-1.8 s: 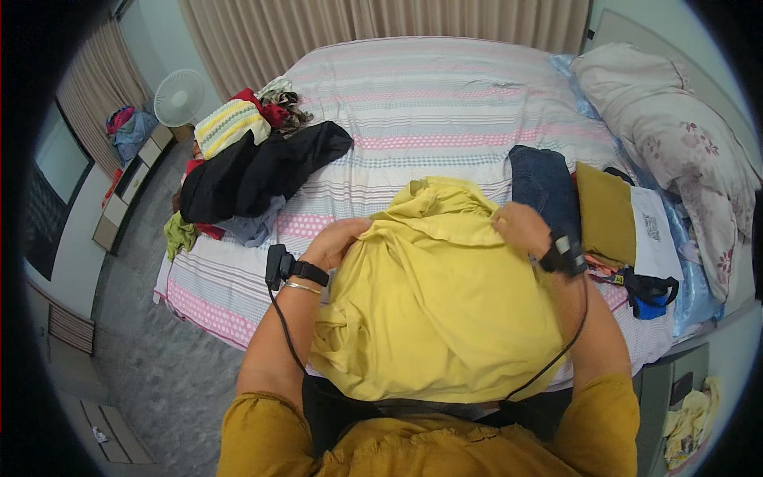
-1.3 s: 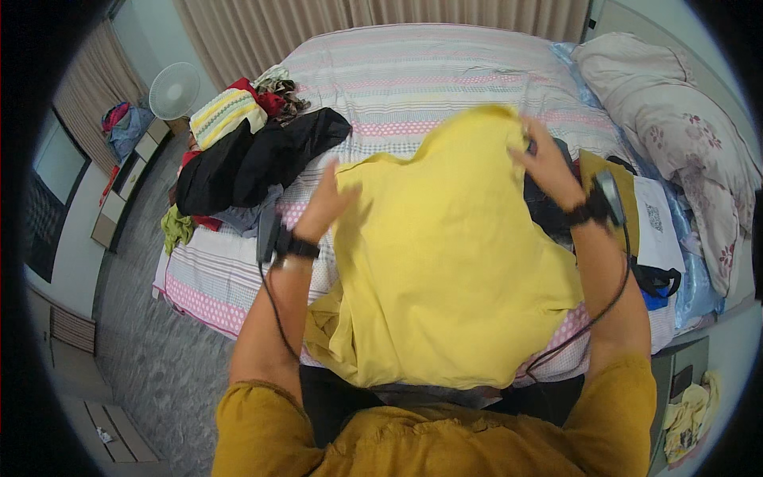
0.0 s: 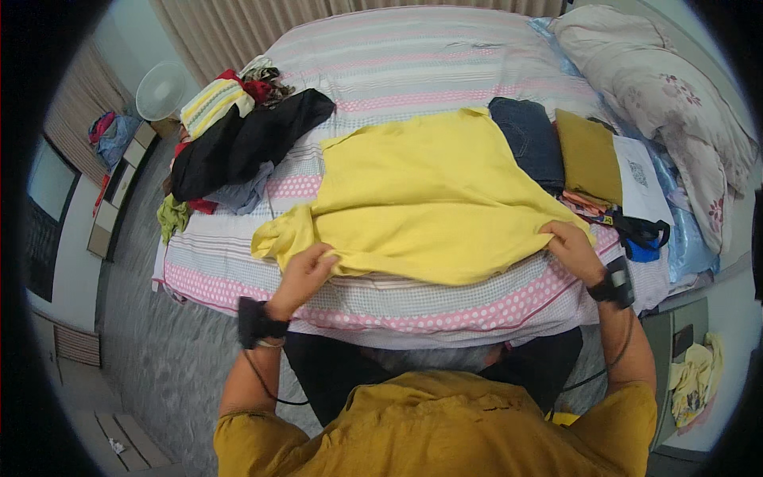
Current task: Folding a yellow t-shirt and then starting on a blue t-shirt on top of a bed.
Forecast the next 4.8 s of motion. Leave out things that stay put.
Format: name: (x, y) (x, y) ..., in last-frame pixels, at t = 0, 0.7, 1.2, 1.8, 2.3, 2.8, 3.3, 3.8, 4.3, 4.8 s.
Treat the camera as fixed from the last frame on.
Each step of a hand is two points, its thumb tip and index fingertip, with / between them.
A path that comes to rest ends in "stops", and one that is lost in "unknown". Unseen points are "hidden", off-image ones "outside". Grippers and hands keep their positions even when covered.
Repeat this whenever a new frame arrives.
yellow t-shirt: (423, 203) (414, 203) (409, 223) (410, 205) (413, 191) (419, 230) (389, 41) (407, 193) (413, 195) (412, 200)
left hand: (330, 266)/(328, 259) (329, 260)/(326, 248) (299, 260)/(290, 243) (366, 291)/(364, 270) (288, 223)/(291, 209) (290, 244)/(291, 250) (243, 89)/(246, 78) (291, 281)/(295, 269) (315, 236)/(313, 222) (349, 259)/(346, 234)
right hand: (547, 245)/(539, 239) (486, 236)/(487, 216) (520, 304)/(512, 294) (522, 234)/(521, 234) (538, 200)/(532, 199) (536, 233)/(522, 225) (533, 56)/(527, 47) (523, 284)/(517, 268) (497, 210)/(497, 198) (506, 216)/(510, 187)

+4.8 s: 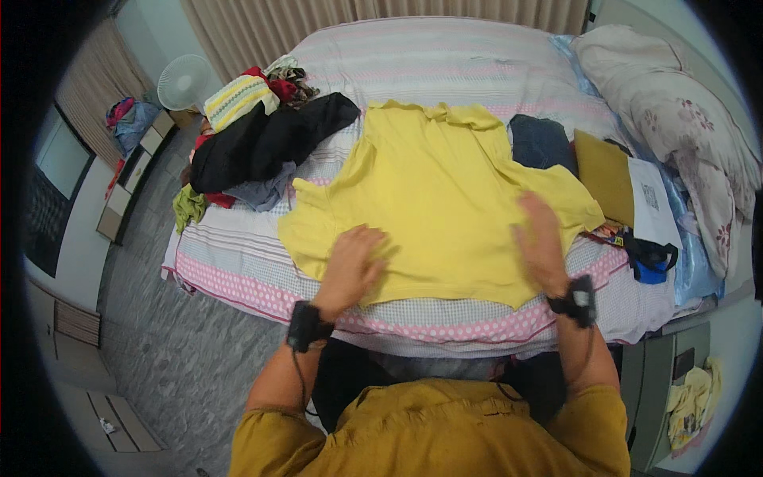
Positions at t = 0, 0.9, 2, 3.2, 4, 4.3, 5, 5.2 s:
yellow t-shirt: (434, 209) (440, 207) (427, 211) (426, 215) (416, 213) stops
left hand: (366, 262)/(365, 237) (346, 285)/(351, 275) (339, 288)/(339, 289) (303, 230)/(308, 215) (340, 291)/(343, 278) (325, 315)/(325, 307) (273, 249)/(267, 248) (293, 219)/(284, 212)
right hand: (524, 231)/(529, 203) (527, 289)/(524, 280) (525, 318)/(523, 308) (484, 247)/(485, 225) stops

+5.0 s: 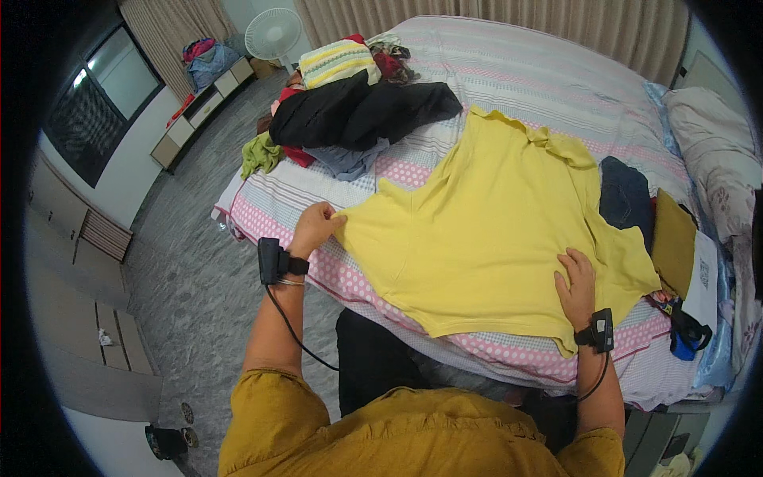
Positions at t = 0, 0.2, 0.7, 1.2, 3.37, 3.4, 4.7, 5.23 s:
yellow t-shirt: (498, 236) (496, 232) (503, 227) (514, 230) (511, 231) (511, 229) stops
left hand: (341, 224)/(333, 221) (372, 200)/(364, 190) (367, 179)/(359, 164) (422, 316)/(433, 304) (512, 295)/(526, 282) (518, 296)/(532, 284) (508, 281)/(493, 277) (519, 309)/(531, 279)
right hand: (557, 280)/(561, 262) (556, 281)/(560, 262) (548, 282)/(551, 263) (546, 278)/(551, 261) (607, 253)/(604, 241) (602, 249)/(598, 237) (557, 227)/(556, 220) (530, 252)/(534, 227)

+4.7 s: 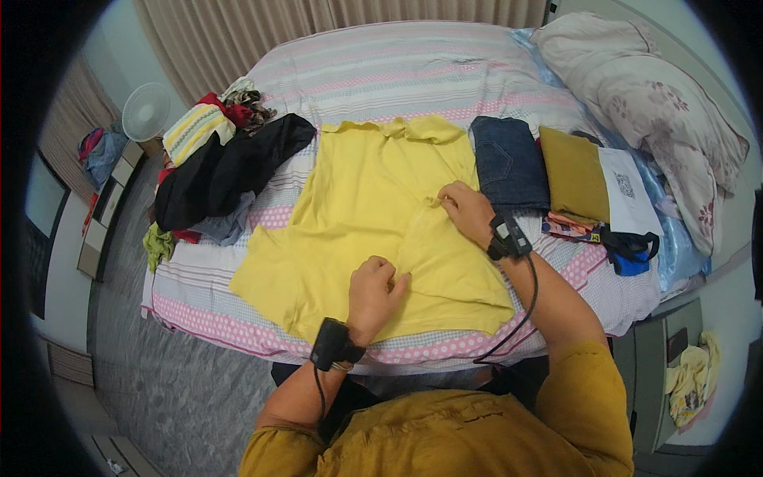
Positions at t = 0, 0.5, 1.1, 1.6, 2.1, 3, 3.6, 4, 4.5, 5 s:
yellow t-shirt: (387, 227) (389, 225) (387, 225) (394, 226) (387, 221) (397, 214) (394, 220) (393, 225) stops
folded dark blue jeans: (509, 163) (509, 163) (509, 163) (510, 164) (520, 138) (525, 142) stops
left hand: (404, 280)/(389, 281) (429, 301)/(428, 269) (427, 304)/(427, 271) (422, 305)/(423, 274) (425, 307)/(427, 274) (424, 314)/(428, 279) (414, 293)/(413, 270) (408, 288)/(400, 258) (404, 283)/(403, 259) (404, 284)/(409, 269)
right hand: (441, 208)/(438, 200) (419, 242)/(414, 218) (443, 214)/(443, 182) (505, 199)/(494, 169) (514, 166)/(512, 146) (470, 116)/(474, 111) (452, 293)/(446, 267) (443, 289)/(428, 268) (459, 259)/(453, 243) (553, 228)/(547, 219)

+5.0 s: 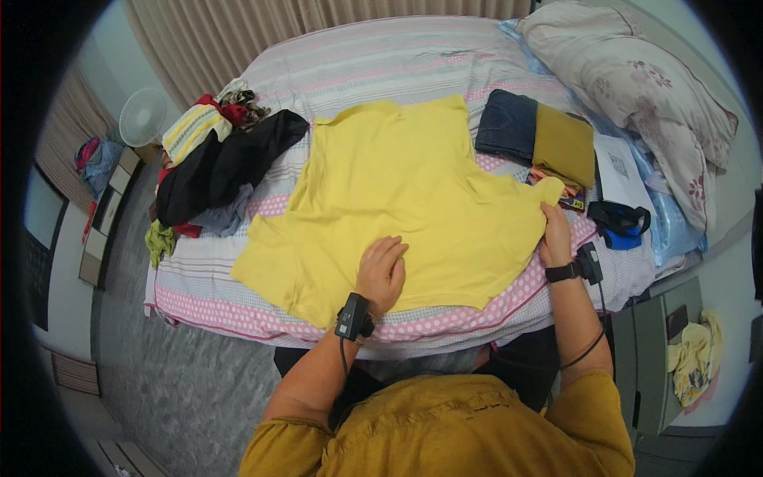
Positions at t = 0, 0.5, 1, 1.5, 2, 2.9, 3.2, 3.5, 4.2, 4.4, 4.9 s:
left hand: (396, 264)/(399, 249) (396, 265)/(400, 249) (457, 276)/(466, 262) (430, 265)/(435, 254) (418, 242)/(412, 228) (481, 316)/(489, 283) (481, 313)/(491, 282) (482, 309)/(492, 278) (258, 265)/(249, 266) (301, 247)/(292, 237) (360, 238)/(353, 221)
right hand: (539, 205)/(533, 197) (474, 249)/(459, 231) (487, 214)/(477, 202) (462, 192)/(464, 187) (459, 203)/(462, 184) (440, 199)/(440, 172) (429, 211)/(428, 179) (413, 224)/(408, 192) (460, 217)/(462, 187) (462, 218)/(464, 190) unknown

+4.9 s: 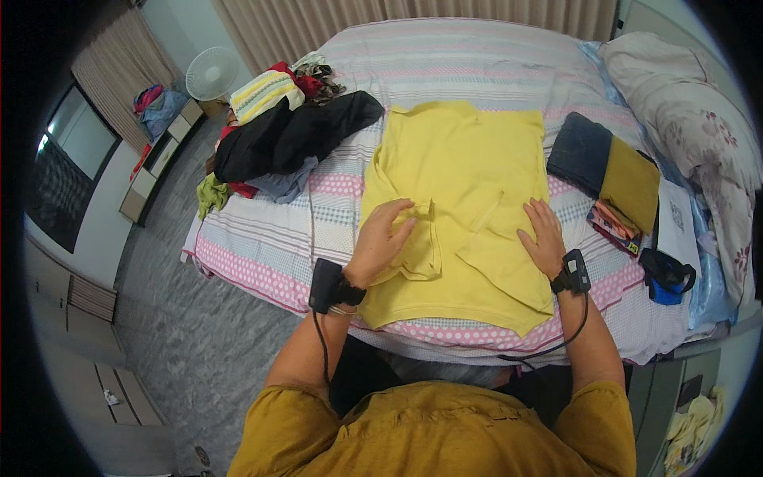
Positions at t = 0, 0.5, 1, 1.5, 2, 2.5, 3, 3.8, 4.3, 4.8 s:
yellow t-shirt: (455, 215) (454, 212) (454, 210) (456, 210) (456, 213) (452, 213) (449, 211) (442, 206) (450, 205) (452, 204)
left hand: (417, 235)/(413, 216) (448, 261)/(455, 234) (469, 290)/(471, 285) (477, 294)/(484, 260) (467, 286)/(483, 259) (439, 277)/(445, 246) (362, 293)/(353, 277) (362, 316)/(352, 292) (356, 209)/(355, 200) (388, 151)/(383, 151)

